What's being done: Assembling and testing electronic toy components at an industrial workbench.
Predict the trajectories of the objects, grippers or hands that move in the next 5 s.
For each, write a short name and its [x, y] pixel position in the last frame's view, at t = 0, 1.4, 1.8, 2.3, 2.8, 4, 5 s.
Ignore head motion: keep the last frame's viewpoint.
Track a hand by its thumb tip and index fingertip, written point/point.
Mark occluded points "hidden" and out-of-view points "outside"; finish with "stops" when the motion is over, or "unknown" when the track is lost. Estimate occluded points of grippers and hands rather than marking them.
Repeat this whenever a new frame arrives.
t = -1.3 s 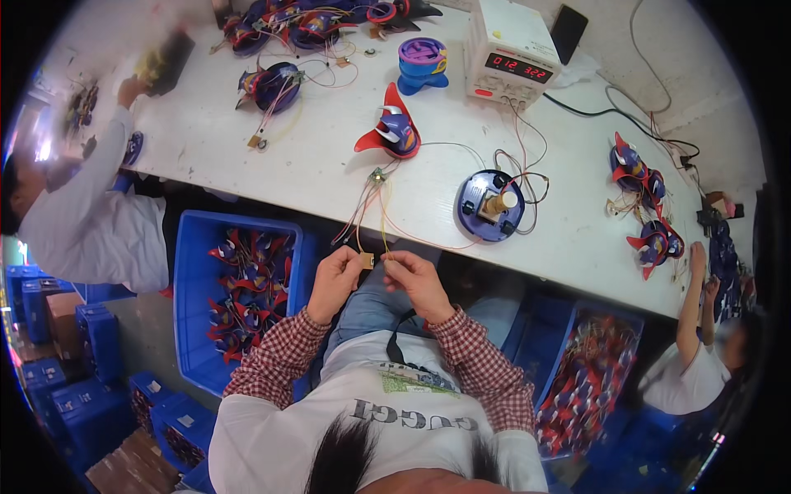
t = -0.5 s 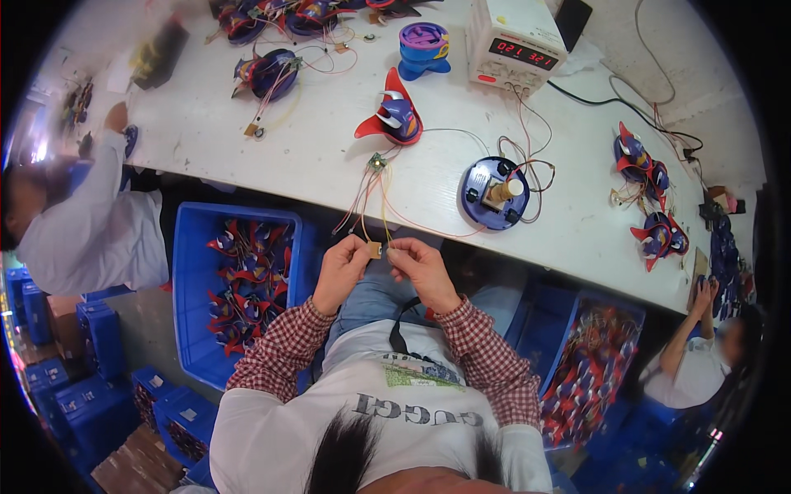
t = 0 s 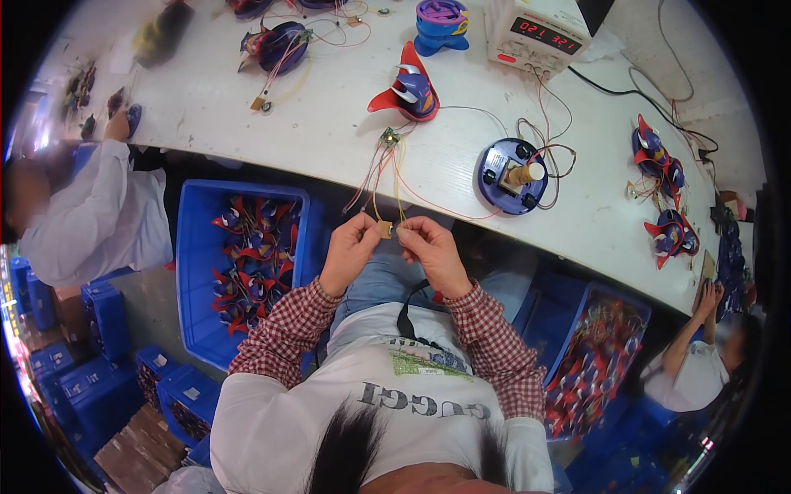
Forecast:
purple toy head with red collar: [412, 90] [412, 90] [412, 90] [412, 90] [415, 89] [405, 111] [229, 31]
round blue toy base: [512, 177] [504, 172] [506, 167] [519, 176] [519, 176] [438, 167] hidden
small circuit boards with wires: [387, 175] [408, 168] [408, 168] [408, 168] [375, 166] [460, 109] hidden
wired test plug with white-tipped handle: [520, 175] [520, 175] [541, 189] [608, 213] stops
left hand: [378, 229]/[378, 238] [486, 218]/[479, 138] [500, 199]/[500, 139] [393, 153]/[373, 138] [421, 111]/[402, 69] [419, 151]/[431, 113] [343, 29]/[345, 6]
right hand: [401, 234]/[398, 230] [511, 199]/[531, 179] [529, 185]/[541, 176] [616, 211]/[632, 206] [388, 165]/[396, 148] [482, 138]/[482, 105] [683, 183]/[680, 178]

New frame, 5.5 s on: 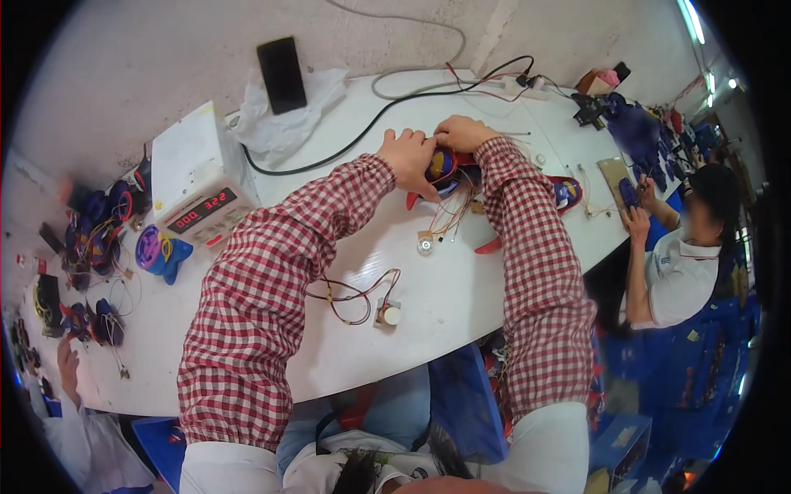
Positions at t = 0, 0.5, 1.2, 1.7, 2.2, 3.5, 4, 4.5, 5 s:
wired test plug with white-tipped handle: [388, 315] [388, 315] [388, 315] [388, 315] [388, 315] [276, 332] [268, 350] stops
purple toy head with red collar: [439, 167] [364, 151] [37, 328] [190, 315] [169, 326] [184, 341] stops
round blue toy base: [455, 177] [430, 101] [592, 295] [278, 337] [260, 337] [280, 335] [278, 341] stops
small circuit boards with wires: [439, 231] [404, 222] hidden [216, 420] [216, 420] [216, 420] [216, 420] [229, 403] [204, 433]
left hand: [430, 194]/[428, 150] [336, 167]/[357, 132] unknown
right hand: [441, 141]/[443, 138] [458, 94]/[455, 93] [667, 84]/[586, 20] [283, 294]/[288, 290] [396, 300]/[410, 268] [277, 338]/[276, 325] [295, 432]/[287, 414] [271, 418]/[266, 402] [274, 440]/[264, 427]

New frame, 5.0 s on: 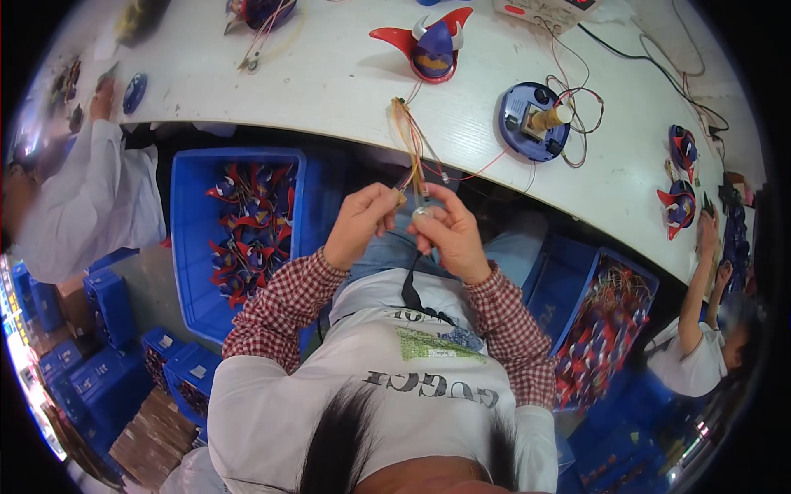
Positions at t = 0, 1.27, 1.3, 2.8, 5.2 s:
small circuit boards with wires: [410, 148] [435, 136] [436, 135] [431, 141] [422, 138]
left hand: [393, 200]/[403, 205] [402, 113]/[410, 97] [403, 113]/[410, 98] [410, 198]/[410, 202] [408, 194]/[409, 198]
right hand: [421, 220]/[415, 201] [458, 190]/[445, 196] [458, 191]/[445, 195] [441, 202]/[433, 201] unknown

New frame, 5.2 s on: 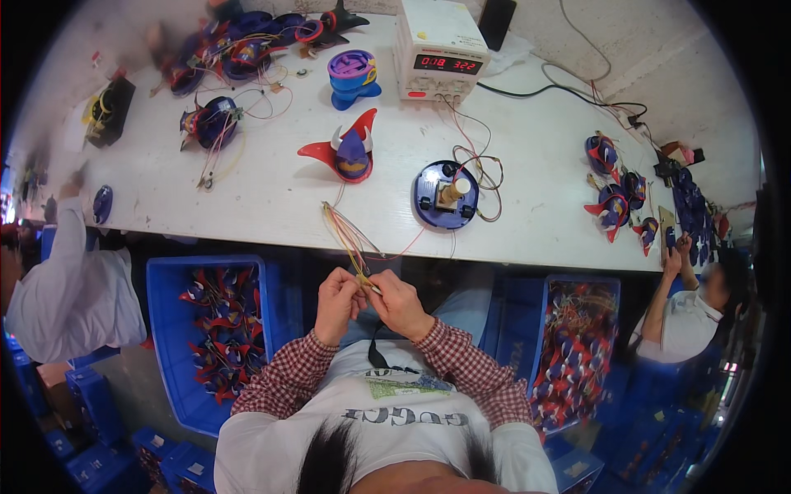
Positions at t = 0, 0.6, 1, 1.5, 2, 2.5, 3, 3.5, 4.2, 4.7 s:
wired test plug with white-tipped handle: [452, 193] [452, 193] [453, 192] [545, 212] stops
purple toy head with red collar: [350, 153] [350, 153] [350, 153] [350, 153] [356, 146] [402, 165] [403, 180] [133, 167] [160, 113] [160, 113]
round blue toy base: [445, 195] [445, 195] [444, 185] [446, 195] [446, 195] [446, 195] [411, 218] [136, 177] hidden hidden
small circuit boards with wires: [347, 241] [369, 243] [369, 243] [369, 243] [343, 228] [445, 204] [412, 229] hidden hidden hidden
purple toy head with red collar: [612, 207] [612, 207] [612, 207] [612, 207] [612, 207] [612, 207] [612, 207] [612, 207] [612, 207] [591, 214]
round blue toy base: hidden hidden hidden hidden hidden hidden hidden [623, 185] [614, 207] [613, 217]
left hand: [354, 282]/[356, 285] [401, 262]/[382, 210] [448, 223]/[430, 158] [361, 208]/[331, 182] [363, 162]/[332, 142] [405, 184]/[403, 168] [401, 210]/[390, 174] [133, 188]/[131, 172] [485, 145]/[498, 121] [595, 231]/[595, 190]

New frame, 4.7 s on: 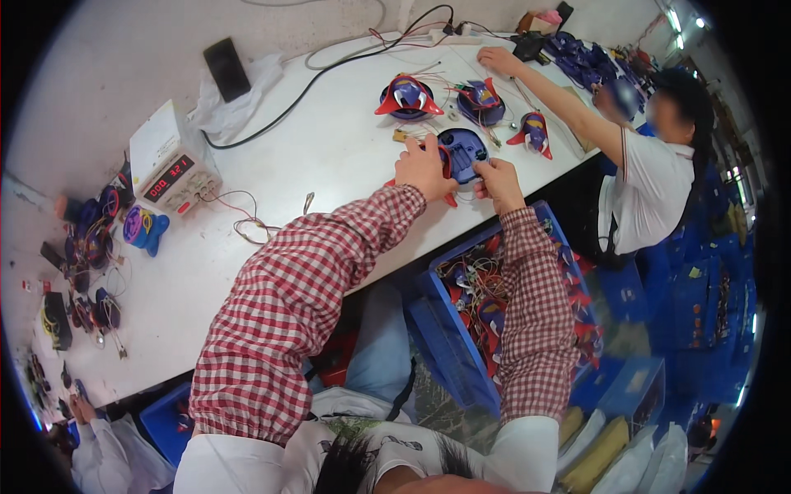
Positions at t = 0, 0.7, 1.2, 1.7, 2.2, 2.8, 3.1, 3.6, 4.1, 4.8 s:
wired test plug with white-tipped handle: [326, 235] [326, 235] [326, 235] [326, 235] [303, 231] [234, 275] [238, 281] [230, 279] stops
purple toy head with red collar: [435, 170] [380, 272] [174, 292] [148, 286] [157, 302] stops
round blue toy base: [462, 156] [554, 210] [276, 292] [248, 270] [251, 269] [251, 271] [251, 271] [240, 278] stops
small circuit boards with wires: [410, 136] [421, 286] [228, 354] [222, 340] [222, 340] [222, 340] [222, 340] [222, 340] [203, 337] [204, 338]
left hand: [454, 183]/[426, 140] [368, 310]/[431, 139] [179, 310]/[187, 283] [174, 295]/[168, 276] [228, 258]/[223, 254] [229, 259]/[227, 258] [230, 258]/[228, 257] [237, 326]/[228, 315] [232, 388]/[222, 378] [197, 342]/[192, 340]
right hand: [482, 158]/[481, 163] [569, 223]/[568, 231] [300, 309]/[298, 305] [302, 290]/[312, 278] [301, 232]/[306, 215] [243, 277]/[236, 265] [245, 281]/[237, 270] [238, 288]/[236, 270] [245, 330]/[235, 326] [239, 327]/[236, 323]

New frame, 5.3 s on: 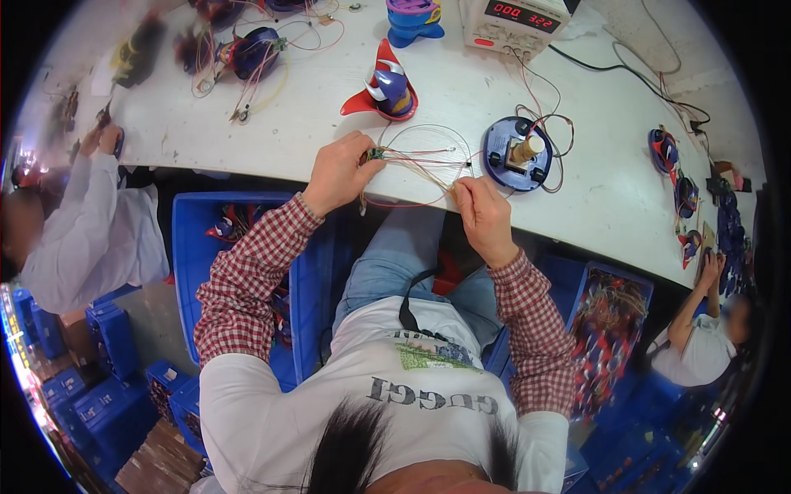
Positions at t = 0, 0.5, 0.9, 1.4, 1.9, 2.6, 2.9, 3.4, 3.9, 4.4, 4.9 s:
small circuit boards with wires: [410, 164] [409, 163] [408, 162] [405, 167] [396, 172] [395, 169] [373, 166] [378, 173] [366, 172] [388, 172] [394, 172]
left hand: [380, 162]/[371, 155] [381, 160]/[373, 155] [382, 159]/[372, 153] [434, 229]/[429, 226] [427, 215]/[423, 226] [430, 219]/[429, 226] [437, 230]/[441, 231] [386, 211]/[369, 191] [370, 231]/[374, 223] [400, 229]/[406, 222] [421, 226]/[429, 217]

